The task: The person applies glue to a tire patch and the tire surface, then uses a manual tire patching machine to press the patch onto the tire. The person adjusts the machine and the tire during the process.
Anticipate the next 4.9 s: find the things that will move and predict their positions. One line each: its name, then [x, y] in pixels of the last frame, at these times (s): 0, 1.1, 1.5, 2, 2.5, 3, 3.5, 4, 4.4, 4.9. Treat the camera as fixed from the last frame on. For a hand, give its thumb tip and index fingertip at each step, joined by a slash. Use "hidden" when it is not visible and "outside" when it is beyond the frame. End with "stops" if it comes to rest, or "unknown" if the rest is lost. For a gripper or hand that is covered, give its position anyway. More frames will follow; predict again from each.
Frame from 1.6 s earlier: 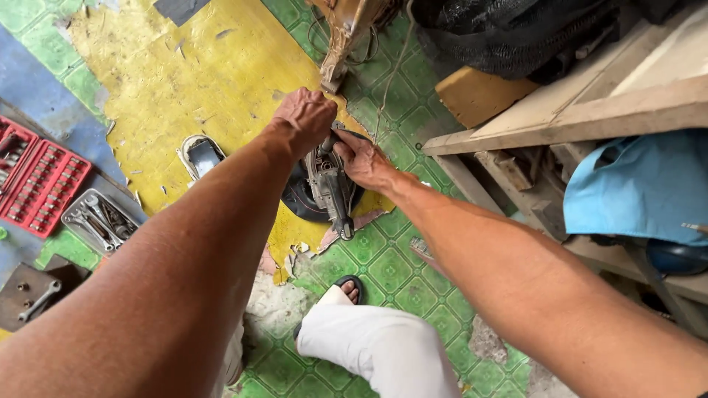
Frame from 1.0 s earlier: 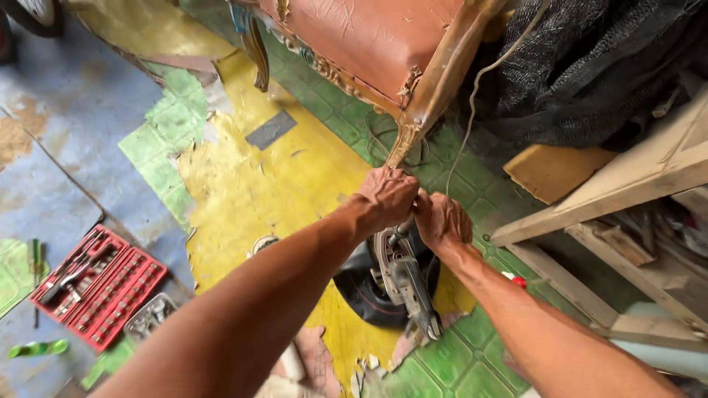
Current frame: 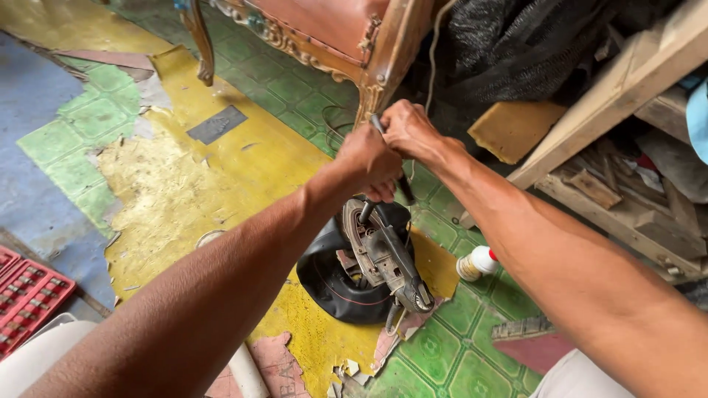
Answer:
left hand: [390, 162]/[391, 163] [382, 163]/[370, 162] [361, 160]/[386, 147] [396, 158]/[378, 147] [381, 166]/[385, 160] [388, 152]/[386, 143] [394, 155]/[379, 143] [377, 156]/[382, 144] [390, 149]/[386, 146] [385, 141]/[381, 138]
right hand: [366, 135]/[378, 136] [409, 135]/[418, 152] [424, 113]/[421, 117] [384, 236]/[390, 243] [382, 236]/[390, 236] stops

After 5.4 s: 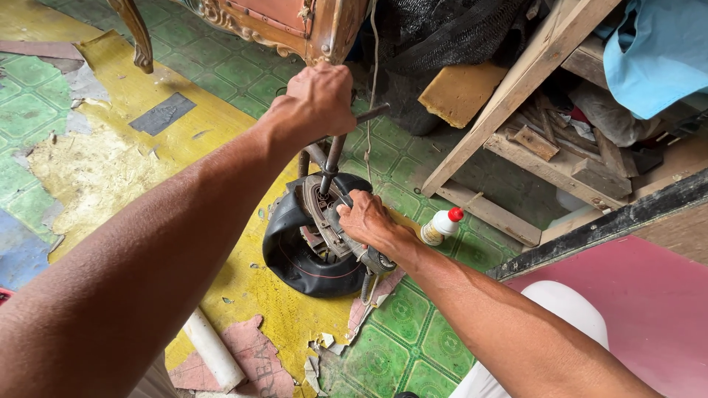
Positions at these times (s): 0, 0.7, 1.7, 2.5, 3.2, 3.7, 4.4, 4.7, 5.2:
old metal clothes iron: [345, 226] [347, 228] [374, 242] [401, 180] [398, 184] [382, 180] stops
square foil patch sheet: hidden hidden [319, 195] [319, 195] [319, 195] [319, 195] [329, 203] [330, 208] [321, 206]
left hand: [337, 120]/[332, 108] [335, 139]/[347, 117] [347, 117]/[334, 103] [351, 105]/[324, 101] [348, 101]/[333, 127] [313, 208]/[286, 177] [313, 223]/[300, 202] [315, 233]/[298, 204] [319, 230]/[303, 212]
right hand: [342, 208]/[351, 208] [344, 208]/[354, 205] [382, 225]/[385, 232] [411, 154]/[415, 162] [400, 168]/[401, 166] [358, 209]/[346, 159] [355, 213]/[356, 192] [356, 227]/[354, 187] [346, 206]/[347, 202]

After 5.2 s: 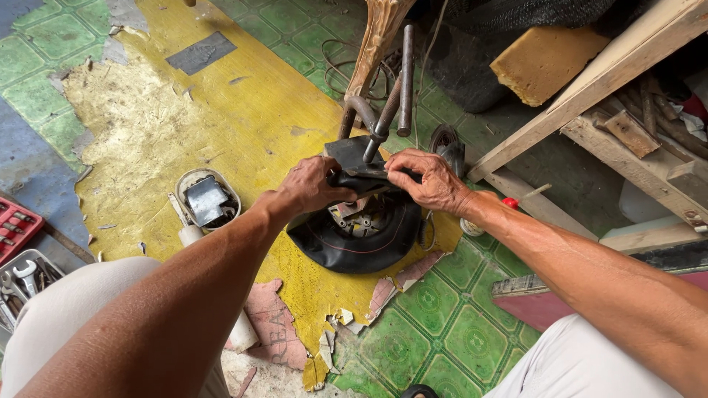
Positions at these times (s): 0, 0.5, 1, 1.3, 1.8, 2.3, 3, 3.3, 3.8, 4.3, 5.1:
black rubber inner tube: [354, 219] [356, 228] [354, 227] [354, 226] [356, 226] [354, 226] [354, 227] [353, 231] [355, 230] [357, 233] [356, 219]
square foil patch sheet: [370, 171] [379, 165] [376, 167] [370, 162] [386, 163] [385, 162] [386, 172] [391, 181] [398, 181] [380, 188] [367, 178]
left hand: [354, 200]/[338, 178] [352, 194]/[347, 182] [366, 191]/[352, 186] [377, 184]/[349, 192] [364, 190]/[358, 182] [360, 193]/[354, 182] [361, 198]/[348, 179] [362, 211]/[343, 189] [371, 179]/[363, 189] [353, 205]/[346, 196] [357, 175]/[328, 184]
right hand: [390, 178]/[391, 173] [396, 165]/[399, 169] [391, 170]/[392, 163] [378, 174]/[387, 172] [404, 157]/[411, 166] [408, 159]/[413, 168] [408, 161]/[405, 156] [393, 188]/[389, 156] [413, 185]/[404, 190] [413, 170]/[401, 178] [367, 170]/[382, 160]

